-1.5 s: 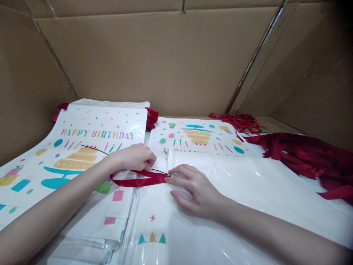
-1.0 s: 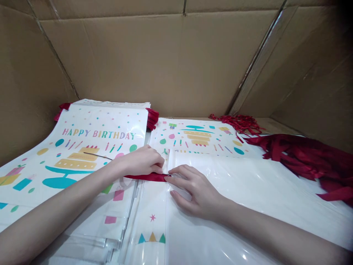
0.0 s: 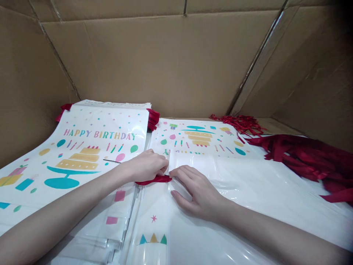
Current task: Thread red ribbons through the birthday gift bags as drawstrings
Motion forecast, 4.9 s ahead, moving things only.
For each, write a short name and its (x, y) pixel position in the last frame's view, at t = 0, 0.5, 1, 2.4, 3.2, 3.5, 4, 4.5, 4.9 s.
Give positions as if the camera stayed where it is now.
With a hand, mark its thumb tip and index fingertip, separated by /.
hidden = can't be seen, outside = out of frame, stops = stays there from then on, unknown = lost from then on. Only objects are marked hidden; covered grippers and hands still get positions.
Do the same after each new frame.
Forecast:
thin metal threading rod: (143, 169) (158, 174) (166, 173) (157, 173) hidden hidden hidden hidden hidden
red satin ribbon: (154, 180) (153, 176) (157, 175) (165, 176) (168, 177) stops
left hand: (163, 170)/(160, 175) (140, 166)/(139, 171) (154, 165)/(150, 171) (152, 172)/(153, 173) (163, 172)/(163, 177) (162, 171)/(162, 176) (165, 170)/(163, 174) (167, 170)/(163, 174) (167, 170)/(166, 174)

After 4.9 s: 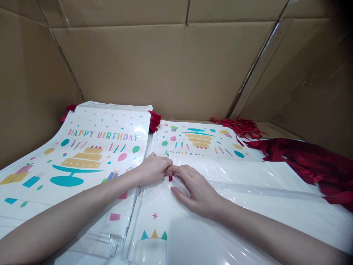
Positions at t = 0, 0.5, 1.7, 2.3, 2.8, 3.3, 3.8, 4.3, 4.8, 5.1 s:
thin metal threading rod: hidden hidden hidden (301, 195) (300, 192) (337, 195) (277, 174) (235, 158) (203, 147) (197, 152)
white plastic gift bag: (243, 210) (240, 217) (225, 246) (213, 231) (211, 230) (213, 227) (216, 228) (215, 234) (205, 220) (196, 221)
left hand: (168, 170)/(167, 175) (172, 171)/(166, 172) (180, 183)/(185, 168) (188, 178)/(184, 162) (188, 177)/(180, 155) (187, 177)/(181, 156) (180, 163)/(175, 150) (173, 161)/(169, 149) (169, 165)/(167, 150) (167, 165)/(167, 153)
right hand: (176, 189)/(170, 177) (175, 187)/(167, 174) (241, 164)/(235, 160) (302, 191)/(296, 194) (302, 186)/(299, 185) outside unknown

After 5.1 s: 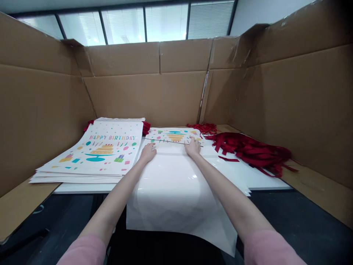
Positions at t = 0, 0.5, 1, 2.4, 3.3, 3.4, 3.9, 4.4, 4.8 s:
left hand: (155, 150)/(155, 144) (149, 151)/(148, 146) (146, 151)/(146, 148) unknown
right hand: (187, 144)/(190, 138) (181, 147)/(182, 145) (182, 147)/(181, 145) (183, 147)/(182, 145) (183, 148)/(181, 147) (183, 148)/(181, 147) (184, 147)/(182, 146) (226, 153)/(229, 155) (219, 157)/(223, 158)

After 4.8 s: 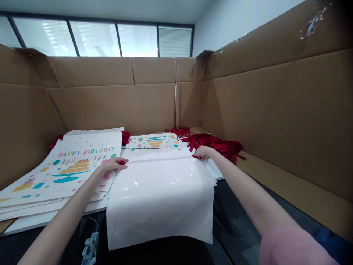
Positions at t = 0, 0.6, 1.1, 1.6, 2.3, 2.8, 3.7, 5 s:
red satin ribbon: (122, 162) (123, 163) (124, 163) (124, 162) (124, 163) (123, 162) (124, 163) (199, 156)
right hand: (192, 157)/(196, 157) (200, 157)/(202, 156) (200, 157)/(200, 156) (198, 158)/(200, 157) (198, 153)/(202, 152) (198, 153)/(202, 150) unknown

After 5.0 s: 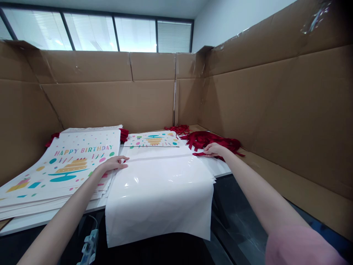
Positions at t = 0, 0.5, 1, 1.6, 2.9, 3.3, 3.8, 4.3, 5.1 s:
left hand: (127, 165)/(129, 160) (127, 165)/(128, 160) (128, 165)/(128, 160) (128, 165)/(129, 159) (134, 158)/(135, 151) (160, 152)/(161, 149) (161, 152)/(163, 152) (161, 152)/(163, 153) (192, 137)/(191, 140)

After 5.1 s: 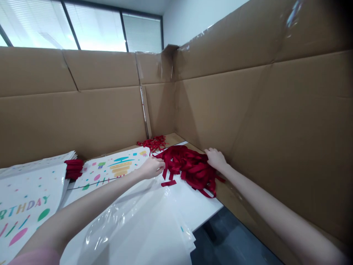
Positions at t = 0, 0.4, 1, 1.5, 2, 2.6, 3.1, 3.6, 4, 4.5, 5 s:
red satin ribbon: hidden hidden hidden (177, 163) (174, 162) (141, 160) (58, 180) outside (2, 218) (7, 222) outside
pile of wide red ribbons: (190, 166) (191, 167) (189, 172) (190, 172) (190, 172) (184, 169) (182, 172) (184, 168) (176, 170) stops
left hand: (162, 167)/(162, 171) (157, 164)/(159, 167) (181, 166)/(182, 162) (176, 167)/(174, 164) (172, 163)/(172, 163) (131, 157)/(129, 160) (22, 183)/(11, 194) outside outside outside outside
right hand: (210, 158)/(204, 153) (207, 154)/(205, 152) (186, 163)/(184, 159) (184, 167)/(180, 161) (180, 166)/(178, 161) (179, 161)/(179, 158) (172, 158)/(172, 155) (185, 150)/(188, 148) (120, 178)/(119, 175) (115, 189)/(128, 193) (158, 156)/(159, 153)

